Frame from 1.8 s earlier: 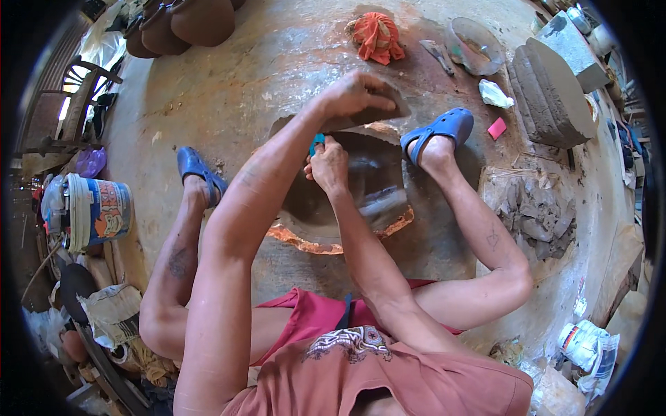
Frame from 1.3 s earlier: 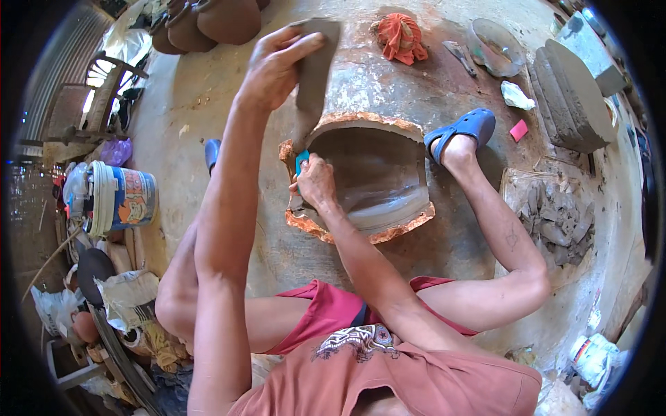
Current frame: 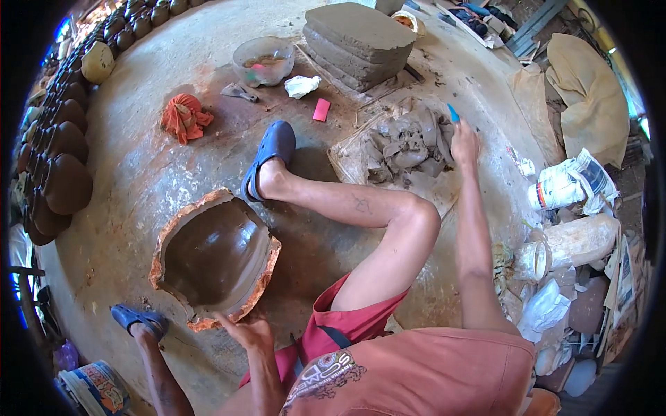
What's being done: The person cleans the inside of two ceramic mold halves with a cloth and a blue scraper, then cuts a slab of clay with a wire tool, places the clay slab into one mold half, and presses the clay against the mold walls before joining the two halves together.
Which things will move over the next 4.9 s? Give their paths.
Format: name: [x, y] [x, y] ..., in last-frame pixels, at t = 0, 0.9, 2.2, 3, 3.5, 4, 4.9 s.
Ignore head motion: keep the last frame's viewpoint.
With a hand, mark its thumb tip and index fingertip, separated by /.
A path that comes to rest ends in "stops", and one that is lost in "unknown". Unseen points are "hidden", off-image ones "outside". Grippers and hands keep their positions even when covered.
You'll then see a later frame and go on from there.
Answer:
clay-lined mold half: [214, 260] [200, 244] [188, 266] [188, 266] [188, 266] [188, 266] [200, 255]
blue scraper: [454, 113] [202, 291] hidden [301, 192] stops
small clay trimming: hidden hidden [247, 291] [183, 298] [426, 123] hidden hidden
left hand: [220, 311]/[234, 295] [158, 297]/[164, 286] [241, 297]/[243, 295] [205, 306]/[204, 301] [151, 273]/[137, 239] unknown
right hand: [459, 122]/[459, 125] [202, 301]/[199, 297] [230, 299]/[231, 288] [197, 301]/[155, 283] [407, 120]/[404, 92] [415, 103]/[416, 85] [262, 210]/[268, 213]

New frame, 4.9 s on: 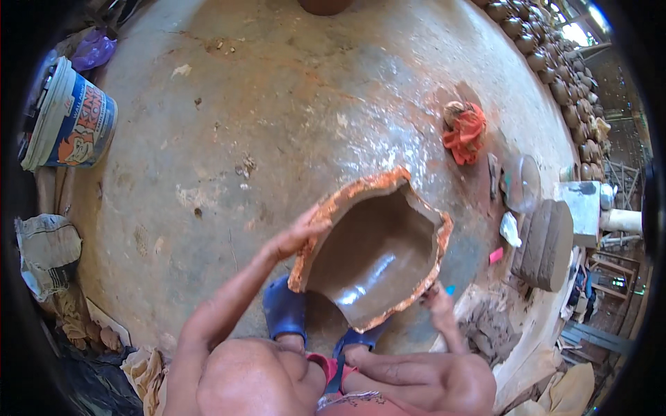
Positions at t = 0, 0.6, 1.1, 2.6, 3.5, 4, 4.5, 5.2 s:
clay-lined mold half: [371, 252] [328, 133] [296, 82] stops
left hand: [328, 223]/[332, 203] [266, 134]/[263, 121] [234, 177]/[223, 174] outside outside stops
right hand: [431, 288]/[422, 285] [391, 129]/[387, 137] [409, 187]/[405, 196] [546, 38]/[548, 49] outside outside outside outside

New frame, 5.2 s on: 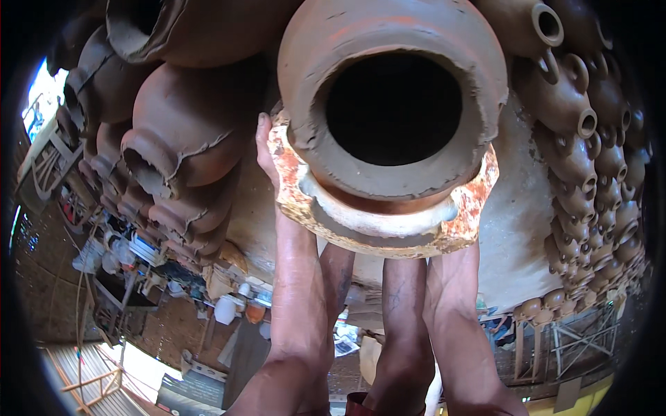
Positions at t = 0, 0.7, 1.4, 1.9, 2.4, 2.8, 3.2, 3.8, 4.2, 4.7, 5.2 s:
cream mold half with orange interior: [383, 220] [365, 258] [365, 258] [365, 258] [348, 207] [353, 191] [350, 249] [282, 321] [262, 311] [275, 301] [290, 295]
round clay pot with seam: [391, 83] [398, 75] [393, 74] [395, 76] [403, 76] stops
left hand: [258, 117]/[289, 100] [253, 159]/[267, 143] [311, 173]/[338, 145] [327, 166]/[342, 140] [224, 266]/[227, 230] [267, 311]/[272, 290] [310, 343]/[312, 326] [317, 335]/[319, 326] [332, 339]/[344, 331] [301, 327]/[311, 319] [288, 314]/[294, 306]
right hand: [476, 136]/[456, 128] [513, 133]/[496, 126] [502, 110]/[463, 28] [494, 116]/[470, 44] [380, 248]/[389, 216] [408, 232]/[423, 206] [405, 281]/[394, 239] [291, 337]/[284, 322] [262, 317]/[259, 309] [273, 303]/[271, 298] [286, 300]/[283, 294]

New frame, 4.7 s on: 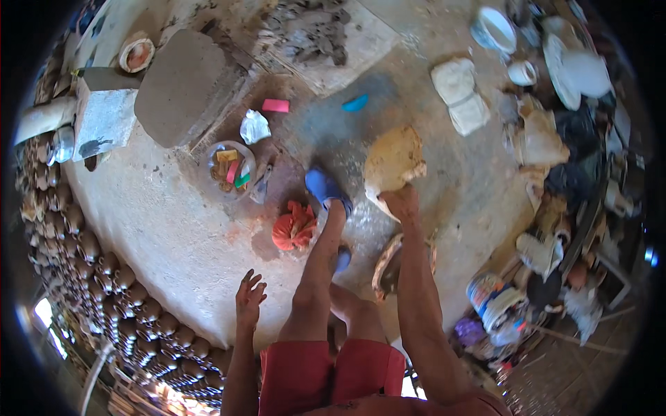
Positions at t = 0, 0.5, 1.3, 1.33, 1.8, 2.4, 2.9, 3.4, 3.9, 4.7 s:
cream mold half with orange interior: [393, 168] [366, 139] [349, 168] [346, 169] [352, 176] [335, 173] [346, 171] [347, 173] [332, 173] [342, 174]
orange cloth bundle: [295, 227] [295, 227] [295, 227] [295, 227] [295, 227] [295, 227] [289, 226] [325, 208] [369, 171] [336, 195]
left hand: [260, 285]/[251, 271] [344, 185]/[331, 176] [340, 189]/[331, 189] [339, 192]/[330, 191] [339, 220]/[340, 207] [341, 202]/[330, 212] [348, 195]/[340, 210] [355, 208]/[345, 208] [360, 217]/[343, 203] [357, 211]/[345, 207]
right hand: [382, 197]/[390, 188] [360, 168]/[372, 162] [357, 137]/[339, 131] [348, 133]/[328, 126] [326, 141]/[310, 136] [296, 149]/[290, 143] [299, 233]/[285, 239] [327, 196]/[317, 208] [365, 175]/[356, 184] [332, 195]/[326, 195]

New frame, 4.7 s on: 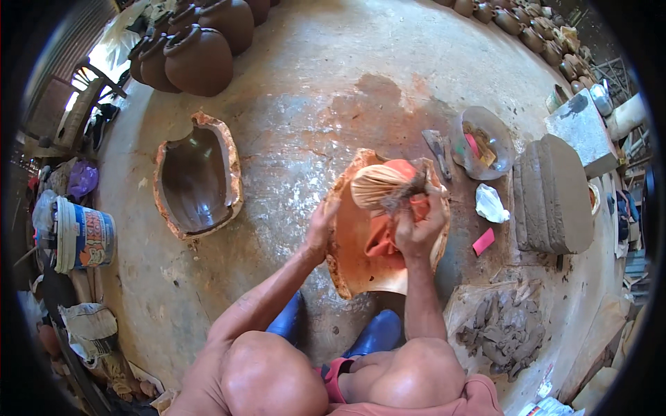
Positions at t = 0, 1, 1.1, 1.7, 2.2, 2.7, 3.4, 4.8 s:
cream mold half with orange interior: [383, 229] [418, 228] [412, 226] [415, 225] [394, 224] [372, 217] [360, 212] [360, 212]
orange cloth bundle: [389, 198] [420, 227] [423, 234] [412, 256] [405, 208] [364, 104] [333, 114] [333, 114]
pink scraper: [483, 241] [483, 241] [483, 241] [483, 241] [483, 241] [483, 241] [483, 241] [486, 147]
left hand: [335, 198]/[346, 193] [393, 222]/[379, 183] [386, 220]/[373, 181] [393, 217]/[374, 189] [377, 217]/[357, 189] [339, 235]/[332, 207] [262, 251]/[242, 226] [558, 237]/[545, 237]
right hand: [402, 194]/[409, 187] [429, 243]/[434, 242] [420, 253]/[427, 253] [415, 254]/[422, 242] [416, 201]/[419, 192] [358, 94]/[362, 80] [488, 252]/[502, 242] [490, 153]/[488, 154]

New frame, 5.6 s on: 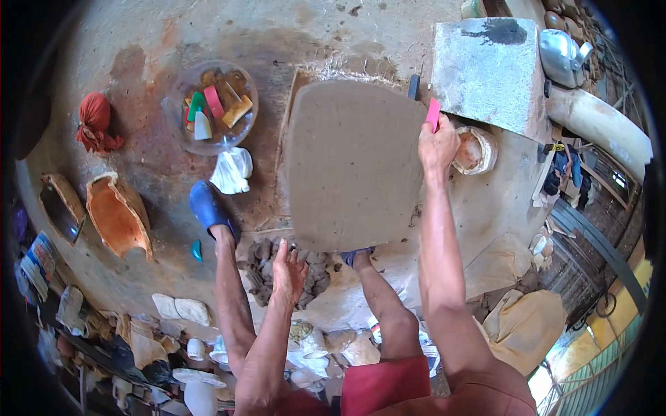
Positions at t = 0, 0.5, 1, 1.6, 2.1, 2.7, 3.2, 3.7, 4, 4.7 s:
pink scraper: [433, 114] [308, 96] [303, 232] [320, 161] [368, 106] [350, 212] [363, 244] [407, 139] [391, 235] [315, 236]
left hand: [282, 241]/[284, 245] [285, 247]/[303, 257] [273, 253]/[307, 247] [277, 252]/[311, 241] [289, 247]/[318, 239] [290, 248]/[314, 242] [290, 245]/[309, 238] [281, 244]/[292, 233] [281, 242]/[298, 232] [265, 245]/[294, 236]
right hand: [430, 122]/[433, 122] [318, 106]/[318, 103] [317, 238]/[310, 226] [345, 164]/[336, 155] [389, 113]/[379, 103] [365, 210]/[366, 211] [366, 245]/[362, 241] [423, 140]/[413, 131] [393, 238]/[390, 232] [314, 252]/[317, 238]

